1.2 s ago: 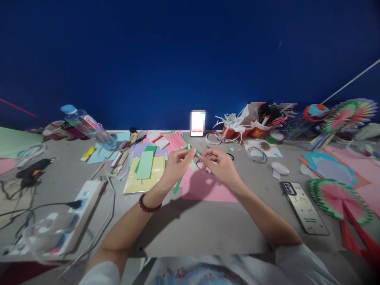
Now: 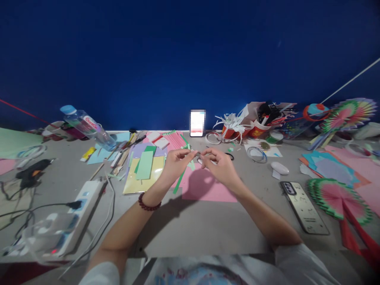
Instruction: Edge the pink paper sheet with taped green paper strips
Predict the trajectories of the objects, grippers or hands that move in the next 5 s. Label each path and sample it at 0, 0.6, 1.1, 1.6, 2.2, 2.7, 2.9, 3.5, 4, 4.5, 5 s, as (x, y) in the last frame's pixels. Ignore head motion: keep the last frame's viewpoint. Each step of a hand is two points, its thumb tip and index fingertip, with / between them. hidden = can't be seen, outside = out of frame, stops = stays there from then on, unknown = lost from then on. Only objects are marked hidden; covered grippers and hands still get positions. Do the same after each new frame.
white tape roll: (205, 161) (204, 160) (204, 161) (201, 166) (197, 184) (205, 163) (206, 163) (210, 162) (211, 159) (211, 154) (213, 150)
dark green paper strip: (197, 154) (192, 151) (192, 150) (194, 153) (195, 182) (193, 156) (192, 156) (194, 151) (192, 156) (191, 155) (189, 152)
left hand: (198, 151)/(199, 158) (195, 149)/(194, 157) (195, 149)/(194, 159) (196, 153)/(199, 149) (200, 160)/(198, 161) (198, 158)/(198, 155) (196, 156)/(193, 157) (197, 160)/(197, 163) (200, 157)/(200, 161) (202, 154)/(199, 160) (194, 153)/(190, 156)
right hand: (201, 157)/(201, 157) (201, 156)/(201, 159) (201, 156)/(201, 158) (200, 157)/(201, 160) (200, 167)/(201, 167) (200, 161)/(202, 161) (202, 161)/(202, 161) (202, 162)/(201, 163) (204, 159)/(201, 162) (204, 159)/(200, 162) (205, 156)/(209, 140)

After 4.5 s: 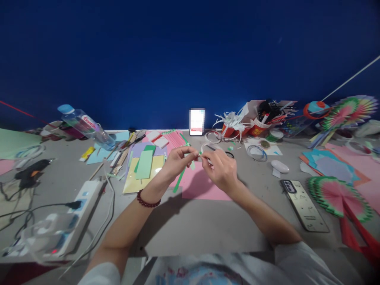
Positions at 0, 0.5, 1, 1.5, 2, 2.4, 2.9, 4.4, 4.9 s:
white tape roll: (211, 153) (213, 149) (208, 152) (209, 150) (212, 147) (211, 155) (220, 161) (206, 165) (208, 164)
dark green paper strip: (191, 154) (189, 151) (195, 157) (194, 150) (195, 147) (195, 152) (174, 135) hidden hidden
light green paper strip: hidden hidden hidden hidden hidden (186, 156) (186, 156) (193, 152) (193, 152)
left hand: (202, 153)/(199, 159) (193, 152)/(189, 155) (199, 160)/(198, 161) (198, 150)/(198, 144) (197, 149)/(198, 151) (182, 139)/(183, 141) (175, 136)/(176, 138) (198, 151)/(199, 153) (198, 154)/(200, 154)
right hand: (204, 158)/(200, 161) (205, 155)/(209, 139) (202, 158)/(207, 142) (204, 154)/(212, 140) (204, 152)/(214, 139) (214, 147)/(212, 144) (209, 158)/(208, 158) (202, 152)/(205, 156) (204, 153)/(206, 156)

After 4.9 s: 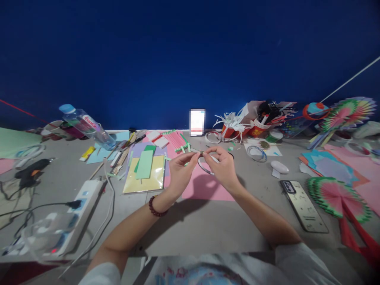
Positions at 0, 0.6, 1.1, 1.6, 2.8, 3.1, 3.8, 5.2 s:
left hand: (199, 154)/(200, 154) (199, 154)/(199, 152) (199, 153)/(199, 152) (200, 155)/(198, 147) (199, 153)/(201, 152) (199, 153)/(200, 152) (200, 156)/(199, 147) (193, 151)/(193, 142)
right hand: (204, 154)/(206, 156) (203, 154)/(204, 157) (202, 154)/(203, 156) (202, 153)/(203, 155) (203, 153)/(203, 156) (203, 153)/(203, 156) (202, 153)/(203, 155) (197, 157)/(197, 155)

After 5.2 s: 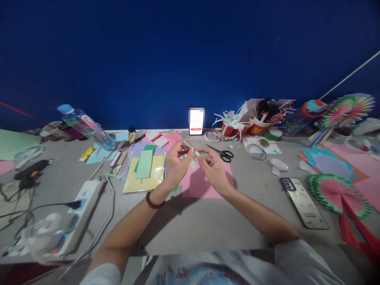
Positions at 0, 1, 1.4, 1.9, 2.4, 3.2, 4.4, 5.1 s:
left hand: (193, 149)/(192, 140) (191, 149)/(189, 137) (191, 148)/(188, 137) (191, 148)/(186, 137) (191, 147)/(188, 137) (197, 145)/(197, 144) (195, 148)/(195, 151) (192, 145)/(195, 152)

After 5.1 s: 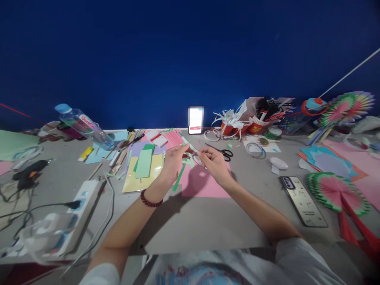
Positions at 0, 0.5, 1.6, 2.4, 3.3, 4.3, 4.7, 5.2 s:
light green paper strip: (188, 143) (184, 140) (183, 139) (186, 140) (180, 137) stops
right hand: (198, 152)/(199, 156) (197, 152)/(196, 153) (198, 151)/(199, 154) (199, 151)/(200, 153) (198, 151)/(200, 149) stops

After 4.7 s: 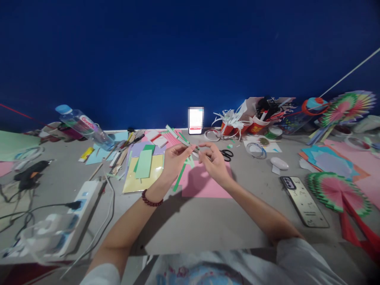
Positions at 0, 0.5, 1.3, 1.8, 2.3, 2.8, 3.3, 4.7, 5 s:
white tape roll: (201, 154) (202, 154) (203, 154) (202, 153) (200, 154) (198, 153) (198, 152) (196, 155) (193, 157)
light green paper strip: (179, 138) (178, 138) (179, 138) (177, 139) (179, 141) (177, 144) (178, 141) (181, 147) (178, 145)
left hand: (195, 146)/(193, 151) (194, 145)/(194, 149) (198, 149)/(197, 147) (196, 147)/(194, 146) (195, 146)/(193, 148) (200, 153)/(200, 152) (201, 153)/(200, 154) (199, 152)/(199, 149) (196, 148)/(193, 149)
right hand: (199, 152)/(200, 147) (200, 153)/(200, 147) (201, 154)/(200, 147) (200, 154)/(200, 144) (200, 155)/(199, 146) (202, 156)/(198, 148) (202, 157)/(199, 145) (226, 156)/(226, 156) (226, 156)/(228, 158)

